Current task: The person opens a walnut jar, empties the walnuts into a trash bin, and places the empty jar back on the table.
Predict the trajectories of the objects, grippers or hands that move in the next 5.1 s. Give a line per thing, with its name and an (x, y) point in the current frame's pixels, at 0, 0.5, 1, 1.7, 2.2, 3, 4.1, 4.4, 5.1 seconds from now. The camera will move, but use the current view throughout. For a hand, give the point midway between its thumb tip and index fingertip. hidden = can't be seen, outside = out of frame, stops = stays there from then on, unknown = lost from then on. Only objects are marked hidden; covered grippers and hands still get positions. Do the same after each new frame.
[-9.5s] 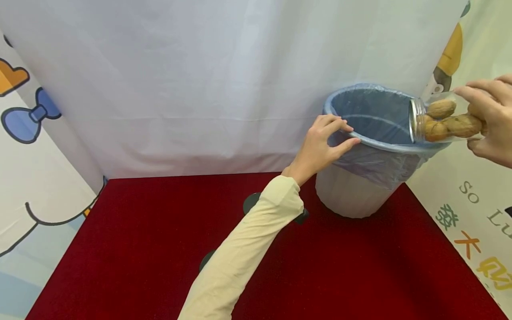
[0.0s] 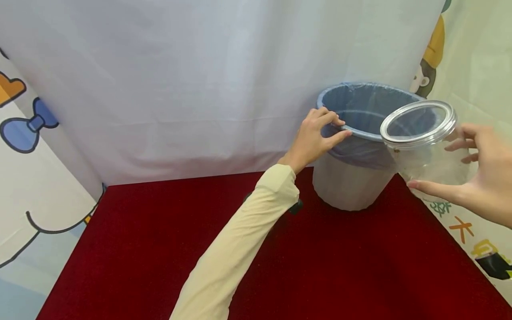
clear plastic jar with silver rim: hidden (418, 164) (401, 179) (389, 190) (379, 200) (357, 216) (331, 238) (325, 242) (307, 250)

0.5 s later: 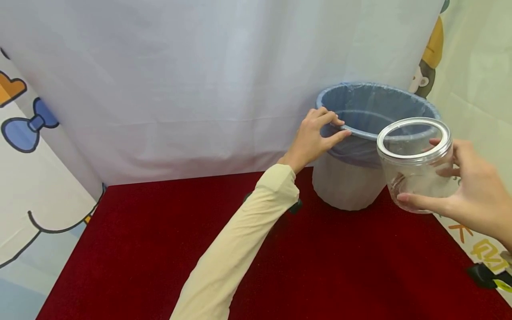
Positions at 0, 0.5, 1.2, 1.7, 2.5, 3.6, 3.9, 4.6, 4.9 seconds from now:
clear plastic jar with silver rim: (417, 164) (400, 178) (388, 190) (378, 199) (356, 216) (330, 238) (324, 242) (306, 250) (301, 252)
right hand: (405, 174) (387, 187) (373, 198) (363, 206) (343, 220) (320, 237) (315, 241) (297, 248) (292, 250)

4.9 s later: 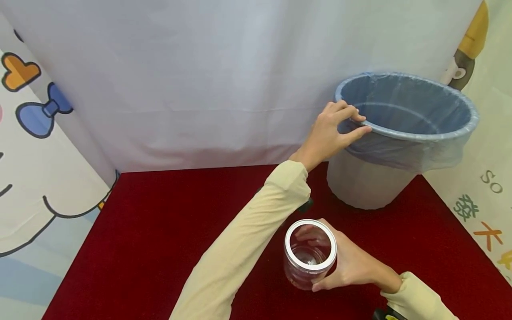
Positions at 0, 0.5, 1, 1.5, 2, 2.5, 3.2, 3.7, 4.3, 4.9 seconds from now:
clear plastic jar with silver rim: (309, 254) (298, 262) (286, 270) (282, 272) (279, 272) stops
left hand: (358, 130) (357, 130) (357, 130) (357, 128) (354, 128) (344, 130) (317, 133) (301, 143) (285, 153) (273, 162)
right hand: (300, 251) (290, 258) (280, 265) (276, 268) (275, 269) (287, 261) (296, 241) (295, 231) (288, 220) (280, 211)

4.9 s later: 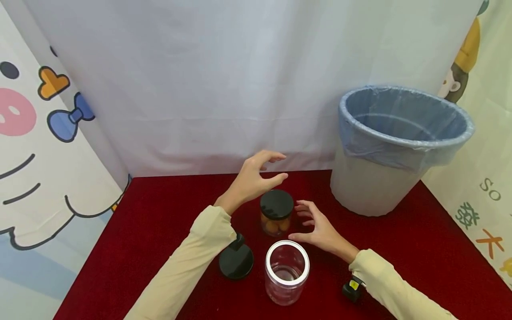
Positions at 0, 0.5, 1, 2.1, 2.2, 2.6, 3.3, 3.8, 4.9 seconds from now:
clear jar of round yellow-brown items: (276, 218) (276, 218) (277, 215) (284, 207) (284, 206) stops
left hand: (282, 167) (276, 174) (271, 185) (270, 200) (271, 201) (275, 200) (273, 201) (274, 201) (270, 196)
right hand: (288, 214) (279, 212) (271, 212) (275, 208) stops

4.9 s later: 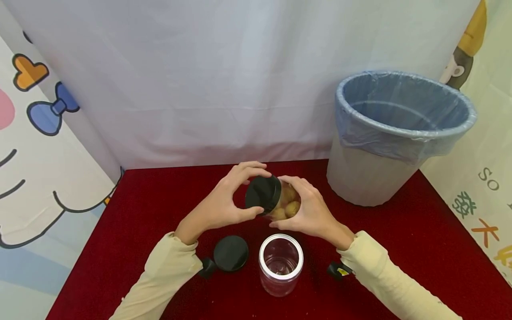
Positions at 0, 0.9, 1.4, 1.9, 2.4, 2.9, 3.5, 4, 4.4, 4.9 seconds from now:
left hand: (263, 191) (267, 200) (272, 190) (270, 189) (258, 203) (264, 205) (269, 202) (275, 193) (274, 191) (265, 203)

